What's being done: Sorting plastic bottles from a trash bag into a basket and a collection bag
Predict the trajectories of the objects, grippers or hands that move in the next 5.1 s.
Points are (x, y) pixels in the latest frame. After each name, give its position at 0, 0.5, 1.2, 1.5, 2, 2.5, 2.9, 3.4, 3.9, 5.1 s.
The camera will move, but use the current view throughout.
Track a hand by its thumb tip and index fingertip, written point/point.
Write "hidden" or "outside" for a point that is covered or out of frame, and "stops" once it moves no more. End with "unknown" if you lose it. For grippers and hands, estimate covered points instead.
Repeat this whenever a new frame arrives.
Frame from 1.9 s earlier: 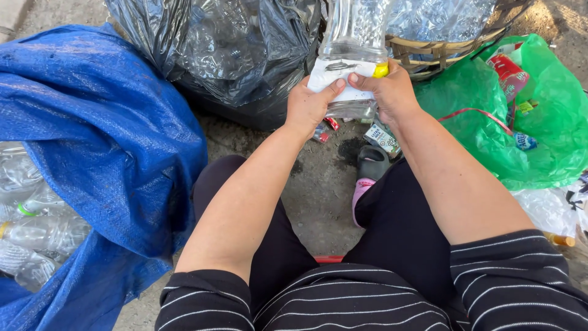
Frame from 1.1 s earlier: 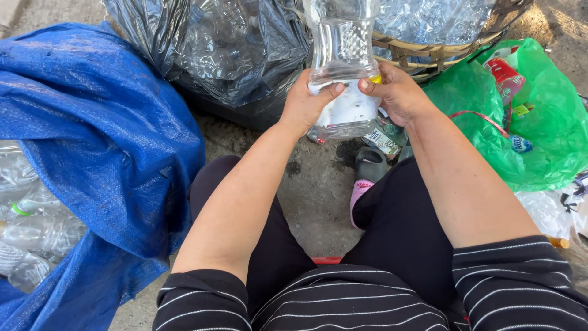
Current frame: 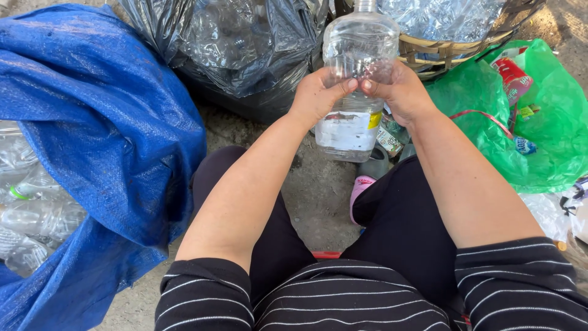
large clear bottle with white and yellow label: (355, 85) (355, 88) (354, 78) (351, 83) (347, 85) (347, 84) (347, 80) (348, 68) (355, 63) (364, 49)
left hand: (353, 86)/(348, 78) (349, 84)/(344, 82) (359, 98)/(346, 81) (351, 101)/(340, 88) (357, 102)/(340, 91) (346, 100)/(333, 89) (346, 98)/(332, 88) (348, 86)/(325, 77) (352, 97)/(335, 91) (374, 105)/(346, 97)
right hand: (365, 88)/(367, 65) (363, 81)/(374, 75) (372, 93)/(363, 69) (362, 99)/(366, 78) (356, 88)/(363, 82) (361, 92)/(362, 83) (360, 91)/(364, 81) (368, 94)/(362, 81) (363, 94)/(373, 85) (368, 87)/(380, 78)

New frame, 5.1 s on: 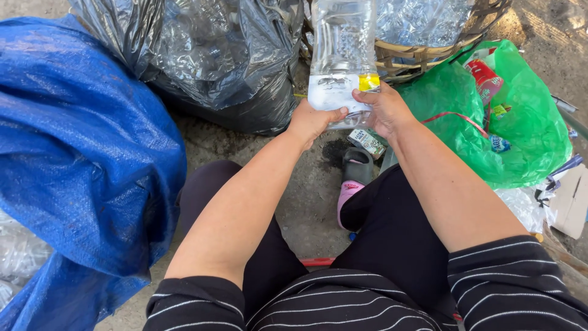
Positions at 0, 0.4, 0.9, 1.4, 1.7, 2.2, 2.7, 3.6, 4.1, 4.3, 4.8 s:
large clear bottle with white and yellow label: (344, 53) (352, 55) (339, 111) (350, 123) (358, 119) (348, 127) (343, 136) (341, 119) (342, 119) (344, 108) (382, 88)
black plastic trash bag: (202, 53) (202, 53) (202, 53) (202, 53) (202, 53) (202, 53) (202, 53) (202, 53) (202, 53) (202, 53) (216, 58)
left hand: (356, 109)/(329, 101) (345, 89)/(303, 79) (343, 89)/(341, 76) (343, 85)/(346, 76) (347, 80)/(335, 72) (354, 86)/(356, 79) (356, 92)/(354, 90) (344, 87)/(332, 109) (344, 83)/(333, 109) (347, 81)/(315, 83) (287, 97)/(288, 70)
right hand: (350, 90)/(361, 81) (355, 102)/(374, 79) (357, 108)/(354, 84) (364, 109)/(369, 98) (374, 97)/(376, 78) (381, 95)/(371, 73) (372, 107)/(367, 91) (339, 96)/(352, 95) (343, 94)/(353, 96) (347, 88)/(354, 87) (394, 68)/(404, 62)

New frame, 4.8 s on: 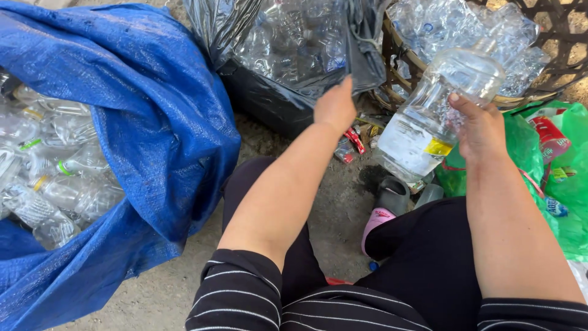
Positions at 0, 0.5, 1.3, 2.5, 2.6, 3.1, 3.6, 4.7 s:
small clear plastic bottle: hidden hidden hidden hidden hidden hidden (288, 56) (348, 36)
black plastic trash bag: (289, 53) (296, 58) (288, 42) (285, 40) (288, 44) (283, 52) (272, 32) (272, 32)
left hand: (343, 104)/(348, 79) (354, 89)/(346, 82) (290, 52)/(269, 15) (316, 70)/(296, 55) (300, 65)/(301, 72) (252, 74)/(228, 51) (276, 68)/(292, 43) (357, 44)/(324, 26)
right hand: (459, 98)/(467, 95) (463, 99)/(472, 90) (443, 115)/(448, 104) (450, 115)/(453, 104) (453, 116)/(459, 104) (451, 115)/(456, 103) (445, 108)/(448, 93) (488, 97)/(483, 87)

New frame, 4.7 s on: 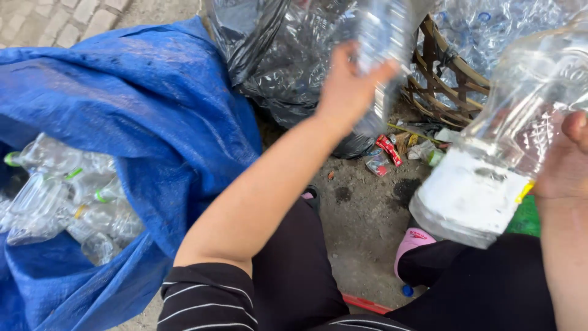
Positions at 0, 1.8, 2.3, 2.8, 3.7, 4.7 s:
large clear bottle with white and yellow label: (505, 138) (17, 210) (74, 157) (107, 154) stops
small clear plastic bottle: (380, 57) hidden hidden (450, 118) (461, 145) (439, 141)
left hand: (390, 68)/(354, 45) (1, 209)/(17, 219) (46, 161)/(79, 159) (51, 174)/(12, 190) (446, 166)/(456, 150) (455, 168)/(424, 146)

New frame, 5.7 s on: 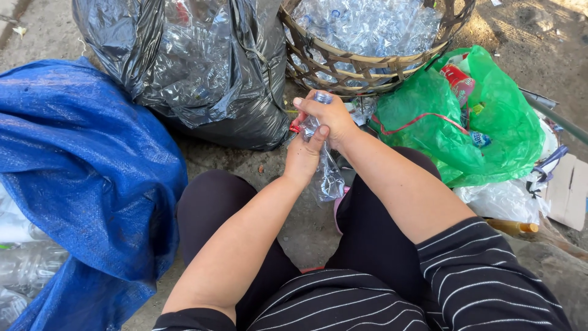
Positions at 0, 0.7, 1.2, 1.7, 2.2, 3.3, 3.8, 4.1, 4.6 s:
small clear plastic bottle: (322, 149) (288, 121) (295, 121) (356, 75) hidden hidden hidden hidden hidden
black plastic trash bag: (193, 64) (193, 64) (193, 64) (193, 64) (220, 58) (201, 58) stops
left hand: (329, 128)/(324, 130) (281, 86)/(269, 107) (283, 79)/(291, 100) (263, 46)/(257, 56) (301, 96)/(296, 93) (243, 108)/(226, 117) (243, 99)/(216, 107) (244, 97)/(224, 106) (234, 83)/(213, 79)
right hand: (295, 102)/(304, 110) (310, 128)/(305, 120) (305, 152)/(309, 136) (364, 93)/(365, 84) (364, 62)/(376, 48) (344, 91)/(343, 80) stops

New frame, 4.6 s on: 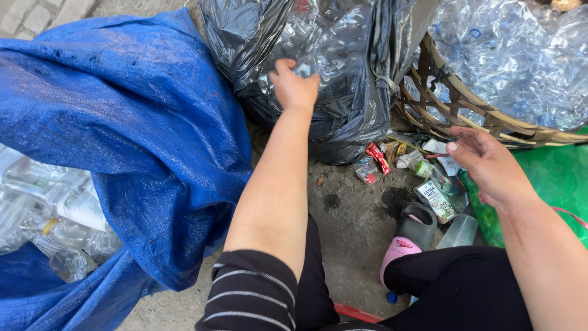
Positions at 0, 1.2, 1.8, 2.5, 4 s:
small clear plastic bottle: (301, 66) (368, 142) (384, 157) (382, 139) hidden
black plastic trash bag: (312, 69) (312, 69) (312, 69) (312, 69) (274, 70)
left hand: (313, 78)/(292, 65) (397, 120)/(367, 107) (398, 127)/(386, 114) (387, 110)/(363, 108) (392, 124)/(377, 127)
right hand: (453, 148)/(452, 131) (352, 187)/(384, 153) (375, 188)/(381, 159) (384, 172)/(414, 146) (380, 44)/(393, 14)

